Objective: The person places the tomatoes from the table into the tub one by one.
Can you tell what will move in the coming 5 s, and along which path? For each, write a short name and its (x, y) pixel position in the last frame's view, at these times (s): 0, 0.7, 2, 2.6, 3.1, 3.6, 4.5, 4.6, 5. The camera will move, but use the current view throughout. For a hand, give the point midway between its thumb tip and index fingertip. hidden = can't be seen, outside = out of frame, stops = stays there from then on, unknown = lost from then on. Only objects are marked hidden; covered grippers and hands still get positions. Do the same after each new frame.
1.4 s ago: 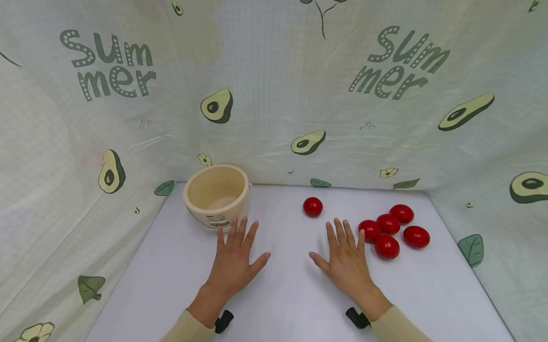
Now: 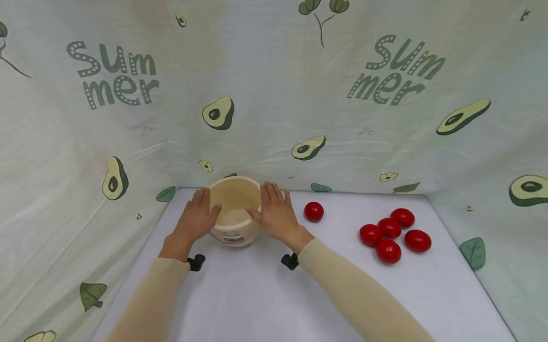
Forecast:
cream plastic tub: (235, 211) (273, 244) (277, 238) stops
red tomato: (313, 212) (313, 212) (313, 212) (313, 212) (312, 209) (324, 206) (259, 228) (258, 229) (258, 233)
left hand: (210, 197) (250, 234) (250, 220) unknown
right hand: (255, 197) (297, 227) (311, 212) (317, 210) (319, 212) (333, 207) (273, 233) (272, 235) (272, 239)

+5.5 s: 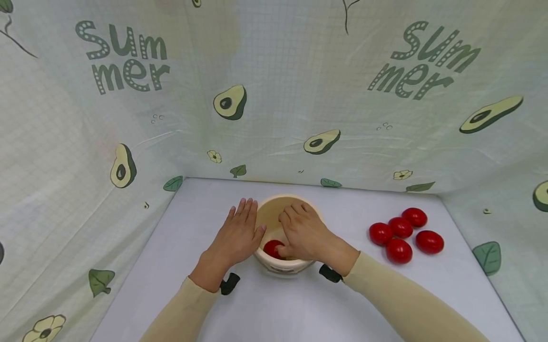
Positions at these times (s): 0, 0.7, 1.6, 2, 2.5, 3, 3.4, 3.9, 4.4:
red tomato: (398, 251) (398, 251) (398, 251) (399, 251) (405, 251) (393, 234) (362, 215) (301, 211) (285, 224)
right hand: (280, 236) (294, 219) (402, 250) (407, 259) (416, 259) (404, 240) (372, 217) (307, 213) (288, 225)

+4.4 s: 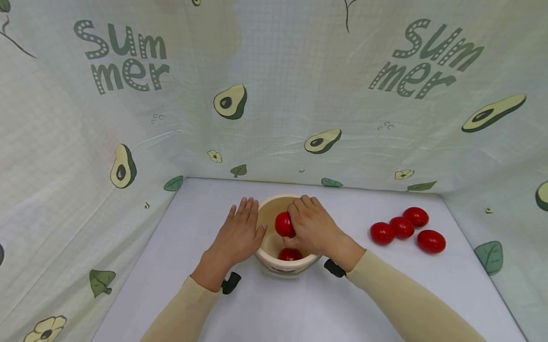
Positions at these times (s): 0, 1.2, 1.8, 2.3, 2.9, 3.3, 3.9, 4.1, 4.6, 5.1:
red tomato: (286, 224) (272, 247) stops
red tomato: (382, 234) (382, 234) (382, 234) (382, 234) (380, 233) (377, 230) (357, 214) (349, 203) (304, 209) (293, 227)
right hand: (289, 225) (296, 217) (363, 212) (391, 233) (390, 237) (386, 234) (367, 217) (358, 206) (312, 211) (300, 230)

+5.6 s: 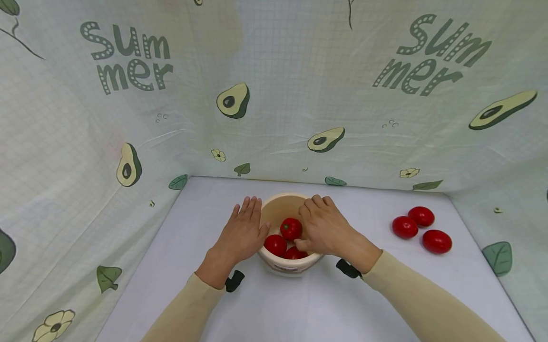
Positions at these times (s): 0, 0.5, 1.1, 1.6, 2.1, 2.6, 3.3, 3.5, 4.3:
red tomato: (437, 241) (437, 241) (437, 241) (436, 241) (436, 240) (436, 240) (427, 223) (413, 216) (326, 200)
right hand: (303, 230) (302, 222) (355, 210) (418, 225) (451, 249) (452, 253) (440, 234) (426, 224) (333, 204)

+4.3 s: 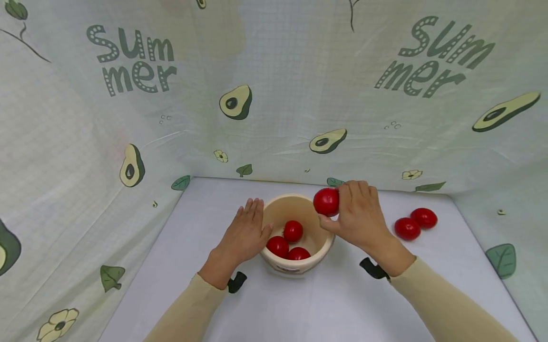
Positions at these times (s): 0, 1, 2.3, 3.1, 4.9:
red tomato: (327, 201) (306, 233) (309, 241) stops
red tomato: (407, 228) (407, 228) hidden (406, 228) (305, 219)
right hand: (334, 205) (312, 227) (380, 210) (420, 235) (311, 221)

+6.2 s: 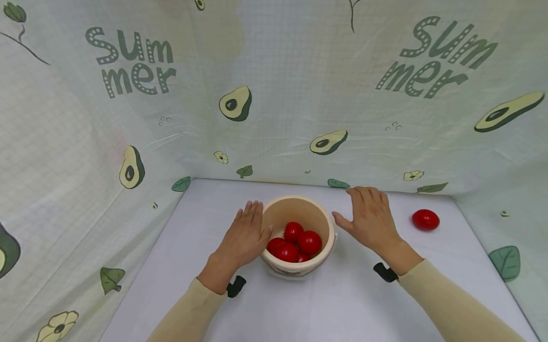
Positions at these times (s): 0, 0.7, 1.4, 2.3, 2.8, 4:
red tomato: (426, 219) (422, 219) (418, 218) (347, 199) (313, 219) (280, 231)
right hand: (347, 204) (431, 221) (430, 225) (353, 202) (319, 221) (309, 221)

